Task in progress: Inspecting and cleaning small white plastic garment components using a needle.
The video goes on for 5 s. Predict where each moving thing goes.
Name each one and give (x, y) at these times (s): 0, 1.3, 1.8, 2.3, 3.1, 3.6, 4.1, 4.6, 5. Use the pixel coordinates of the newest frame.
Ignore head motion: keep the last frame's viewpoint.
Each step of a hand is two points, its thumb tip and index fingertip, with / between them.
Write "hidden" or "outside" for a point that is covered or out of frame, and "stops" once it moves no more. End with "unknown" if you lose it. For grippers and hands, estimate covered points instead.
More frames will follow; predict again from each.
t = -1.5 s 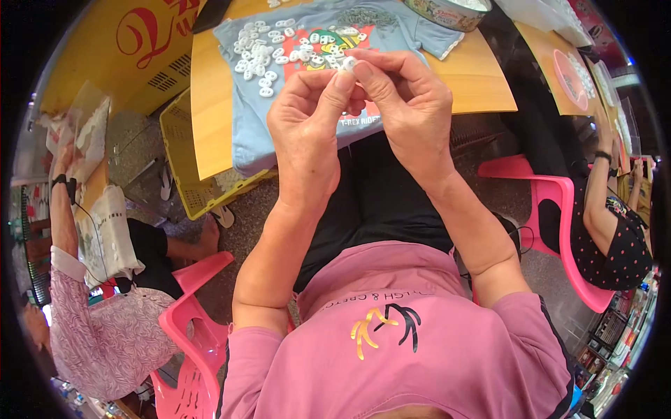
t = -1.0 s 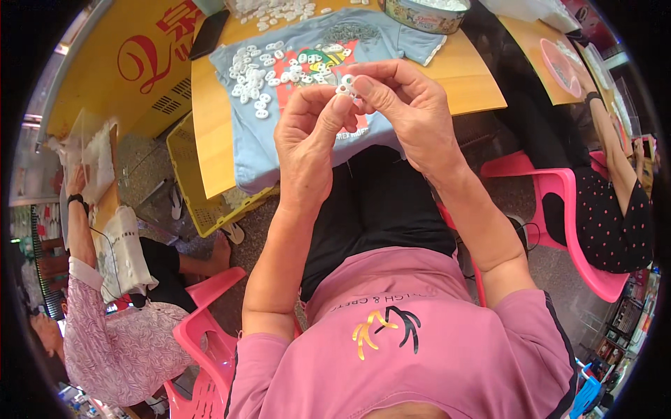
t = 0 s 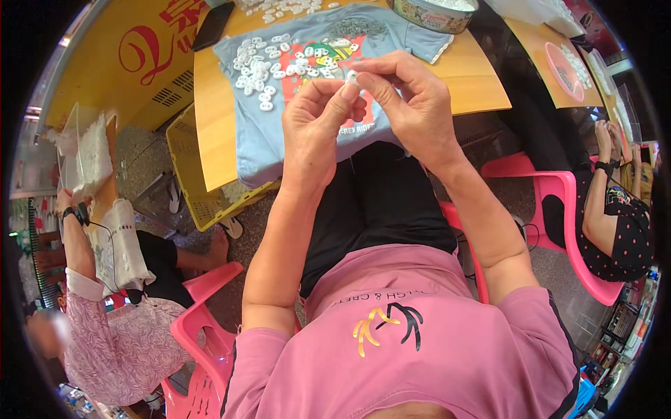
white oval plastic cord-lock shell: (351, 75) (375, 76) (371, 78) (383, 71) (348, 99) (372, 87) (369, 91) (364, 91) (361, 91)
white plastic cord-lock insert: (349, 83) (340, 81) (315, 79) (309, 83) hidden hidden hidden hidden hidden
left hand: (351, 86)/(351, 89) (339, 84)/(339, 85) (314, 81)/(315, 83) (312, 90)/(305, 91) (310, 90)/(360, 81) (358, 95)/(370, 91) (358, 97)/(360, 90) (356, 99)/(353, 88) (352, 99)/(348, 89)
right hand: (366, 79)/(360, 70) (389, 74)/(370, 67) (387, 77)/(371, 66) (400, 70)/(374, 65) (371, 100)/(365, 86) (381, 91)/(375, 74) (386, 86)/(371, 84) (380, 80)/(365, 85) (376, 80)/(364, 87)

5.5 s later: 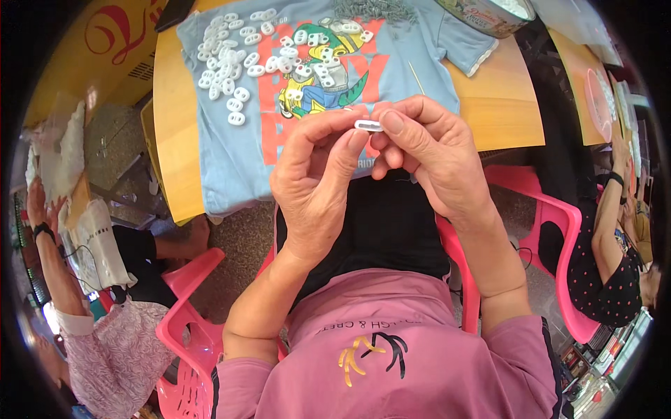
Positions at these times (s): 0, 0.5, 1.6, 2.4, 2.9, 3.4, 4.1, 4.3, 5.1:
white oval plastic cord-lock shell: (368, 126) (351, 119) (352, 150) (360, 210) (369, 206) (368, 200) (362, 195) (364, 189) (358, 168)
thin needle: (415, 78) (420, 82) (404, 144) (405, 244) (411, 233) (399, 220) (403, 215) (402, 214) (386, 182)
left hand: (358, 139)/(353, 115) (344, 130)/(336, 112) (344, 161)/(339, 131) (350, 230)/(328, 194) (359, 222)/(339, 190) (362, 216)/(341, 183) (353, 213)/(332, 177) (355, 206)/(334, 174) (353, 182)/(332, 151)
right hand: (395, 113)/(380, 119) (428, 85)/(427, 82) (435, 146)/(428, 130) (439, 245)/(454, 236) (445, 236)/(451, 235) (435, 222)/(436, 219) (429, 221)/(434, 213) (435, 216)/(440, 209) (411, 195)/(408, 179)

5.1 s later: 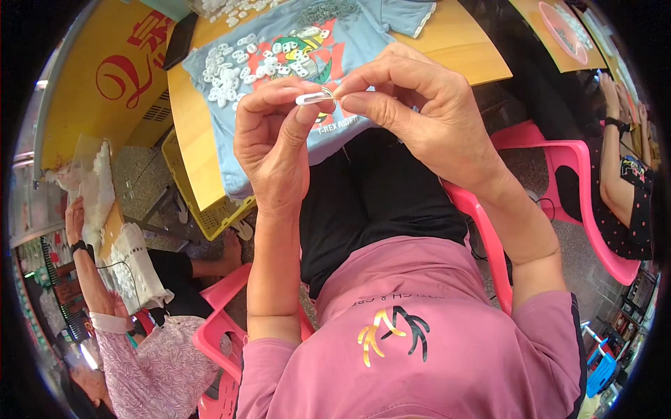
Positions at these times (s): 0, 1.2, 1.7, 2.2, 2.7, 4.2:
white oval plastic cord-lock shell: (311, 98) (299, 97) (295, 95) (299, 95) (305, 88) (226, 105)
thin needle: (328, 97) (311, 95) (316, 90) (316, 91) (316, 92) (248, 120)
left hand: (311, 109)/(291, 92) (294, 109)/(279, 92) (290, 103)/(276, 88) (294, 104)/(279, 88) (311, 106)/(285, 75) (219, 138)/(222, 71)
right hand: (354, 105)/(347, 94) (348, 100)/(336, 87) (354, 94)/(345, 82) (344, 92)/(342, 81) (336, 95)/(327, 92) (335, 121)/(317, 88)

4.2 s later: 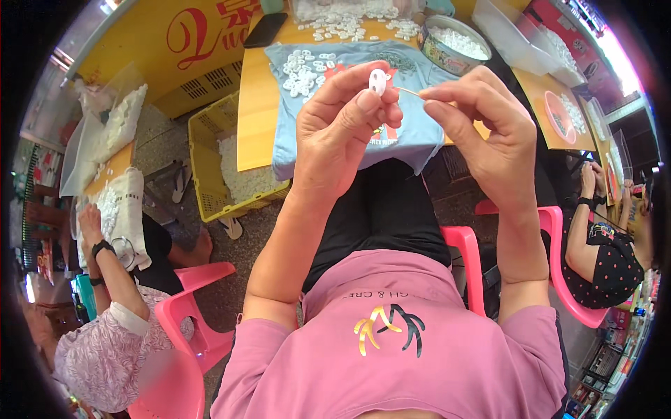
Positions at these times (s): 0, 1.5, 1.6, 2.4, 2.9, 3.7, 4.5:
white oval plastic cord-lock shell: (377, 82) (366, 129) (372, 130) (408, 121) (389, 116) hidden hidden
left hand: (370, 94)/(378, 65) (349, 129)/(353, 121) (356, 129)/(362, 121) (387, 126)/(393, 123) (346, 107)/(342, 102) (360, 96)/(360, 96) (362, 106)/(363, 105)
right hand: (433, 114)/(431, 97) (402, 111)/(397, 98) (400, 117)/(394, 104) (414, 121)/(411, 112) (399, 116)/(400, 110) (379, 108)/(376, 100) (382, 110)/(383, 105)

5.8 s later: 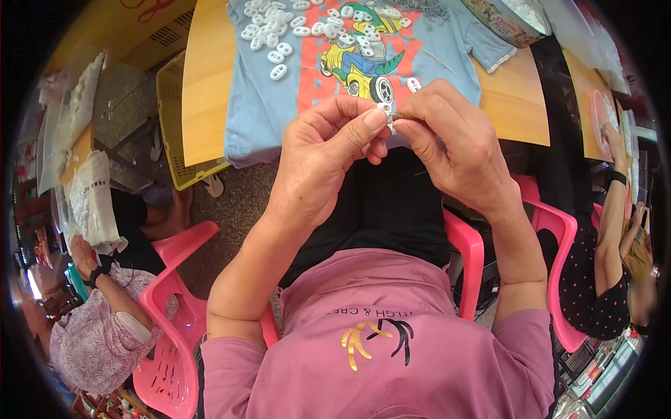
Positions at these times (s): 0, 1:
white plastic cord-lock insert: (385, 110) (349, 111)
left hand: (377, 112)/(379, 112) (342, 117)/(345, 114)
right hand: (405, 122)/(411, 112) (433, 88)/(434, 81)

